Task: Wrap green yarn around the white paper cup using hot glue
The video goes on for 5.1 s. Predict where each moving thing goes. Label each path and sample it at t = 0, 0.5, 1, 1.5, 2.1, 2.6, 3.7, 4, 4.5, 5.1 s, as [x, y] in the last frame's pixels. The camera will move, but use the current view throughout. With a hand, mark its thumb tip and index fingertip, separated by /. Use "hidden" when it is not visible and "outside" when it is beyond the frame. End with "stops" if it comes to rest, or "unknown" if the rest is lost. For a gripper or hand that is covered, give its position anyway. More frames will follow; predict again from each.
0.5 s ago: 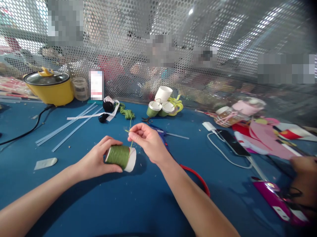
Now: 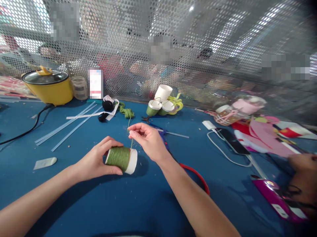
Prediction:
yarn-wrapped paper cup: [121, 159] [122, 159] [123, 158] [123, 158] [122, 155] [117, 146] [121, 153] [123, 155] [125, 162] [118, 145]
green yarn strand: [130, 129] [129, 128] [129, 128] [129, 128] [130, 125] [130, 126] [129, 127] [129, 127] [127, 129] [123, 126]
left hand: [123, 171]/[123, 147] [122, 172]/[124, 147] [122, 172]/[125, 148] [122, 171]/[125, 147] [121, 168]/[123, 145] [117, 154]/[117, 138] [121, 161]/[121, 141] [121, 164]/[123, 141] [123, 170]/[127, 151] [116, 153]/[116, 139]
right hand: [130, 132]/[129, 130] [127, 135]/[126, 134] [126, 138]/[124, 137] [125, 139]/[124, 138] [126, 133]/[125, 131] [125, 139]/[126, 133] [133, 128]/[124, 138] [129, 131]/[121, 140] [125, 134]/[124, 142] [161, 141]/[161, 141]

